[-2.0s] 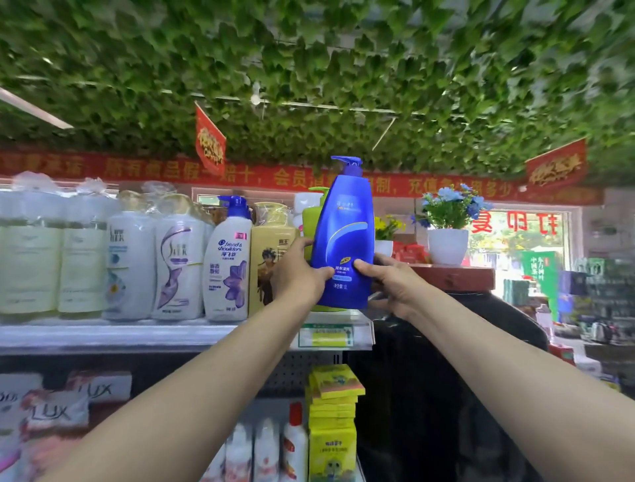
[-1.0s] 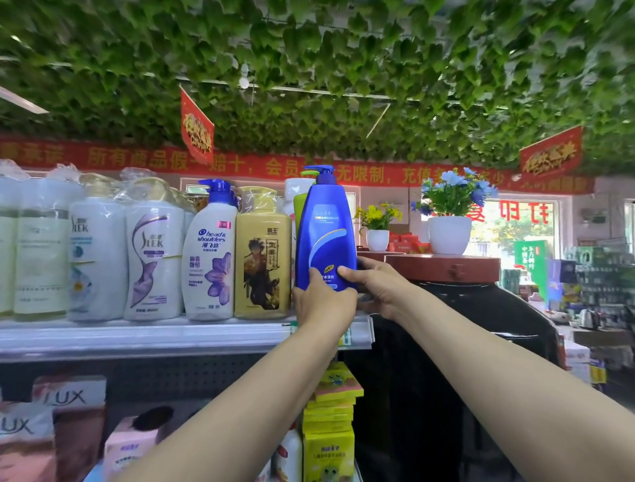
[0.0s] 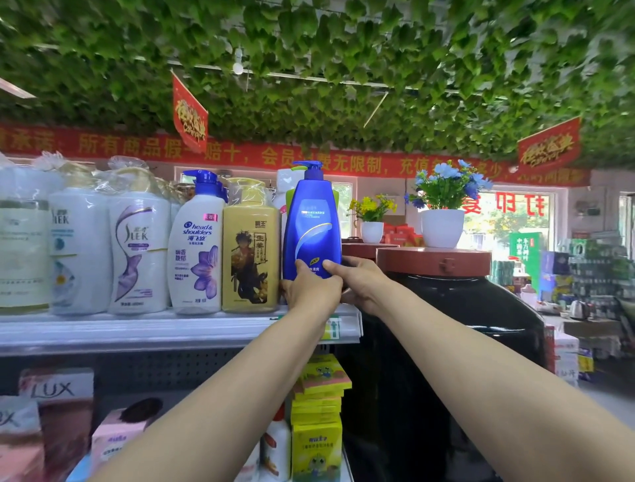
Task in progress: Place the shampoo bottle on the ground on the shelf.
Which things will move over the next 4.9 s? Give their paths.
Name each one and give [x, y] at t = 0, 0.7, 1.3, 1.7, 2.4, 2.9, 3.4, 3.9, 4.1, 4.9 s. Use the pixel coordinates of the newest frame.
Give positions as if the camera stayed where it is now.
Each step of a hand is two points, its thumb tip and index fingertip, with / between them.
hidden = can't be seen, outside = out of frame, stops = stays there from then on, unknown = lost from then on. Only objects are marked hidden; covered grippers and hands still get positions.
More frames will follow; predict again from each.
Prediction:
left hand: [334, 273]/[293, 257] [304, 309]/[280, 306] outside outside outside outside outside outside outside outside
right hand: [321, 265]/[330, 261] [346, 293]/[351, 288] outside/[311, 471] outside outside outside outside outside outside outside

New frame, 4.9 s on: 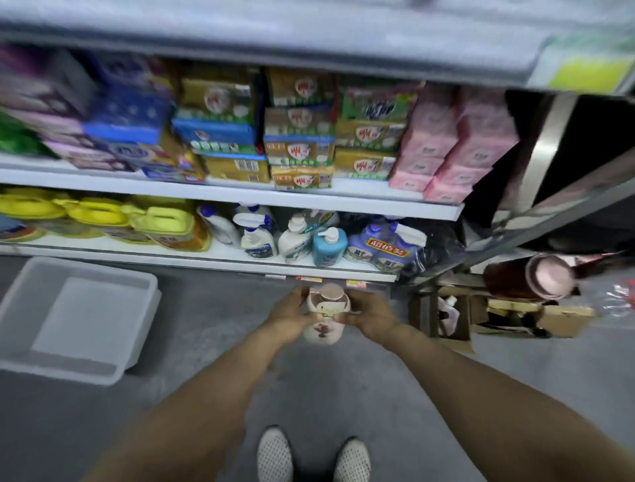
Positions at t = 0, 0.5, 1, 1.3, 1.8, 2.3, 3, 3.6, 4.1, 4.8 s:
white shampoo bottle with red flower print: [325, 317] [332, 260] hidden hidden hidden hidden hidden hidden hidden hidden
left hand: [325, 318]/[313, 294] [309, 227]/[290, 168] unknown
right hand: [336, 321]/[335, 301] [380, 243]/[376, 185] unknown

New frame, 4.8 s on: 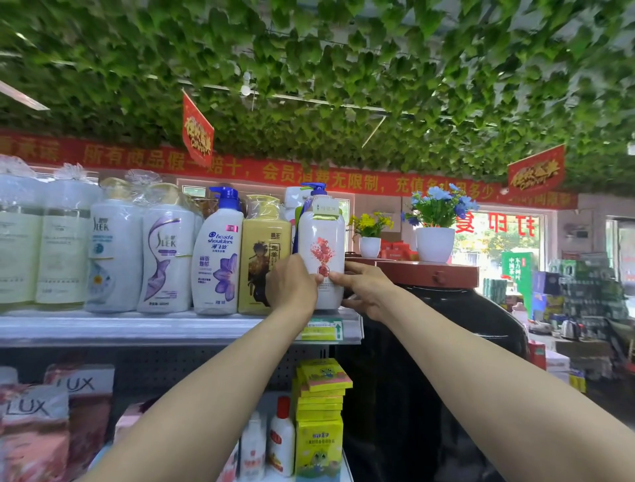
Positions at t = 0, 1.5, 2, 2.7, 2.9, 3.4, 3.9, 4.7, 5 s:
left hand: [322, 273]/[304, 271] [304, 284]/[291, 253] [298, 287]/[289, 253] [310, 300]/[294, 270] [284, 301]/[266, 275] [226, 292]/[189, 269] [240, 294]/[188, 267] [235, 291]/[194, 271] [205, 319]/[157, 289]
right hand: [327, 277]/[330, 267] [320, 284]/[323, 278] [323, 285]/[326, 287] [327, 287]/[324, 281] [325, 284]/[327, 276] [343, 254]/[334, 269] [341, 249]/[322, 264] [318, 263]/[319, 258] [320, 274]/[337, 277]

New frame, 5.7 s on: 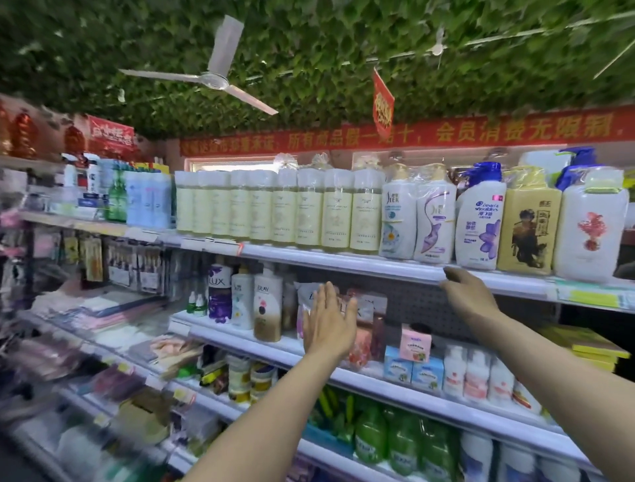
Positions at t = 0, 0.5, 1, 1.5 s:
left hand: [353, 296]/[328, 279] [341, 257]/[331, 243] [330, 255]/[334, 237] [344, 257]/[334, 238]
right hand: [443, 285]/[445, 268] [370, 264]/[375, 242] [352, 263]/[364, 248] [348, 257]/[363, 243]

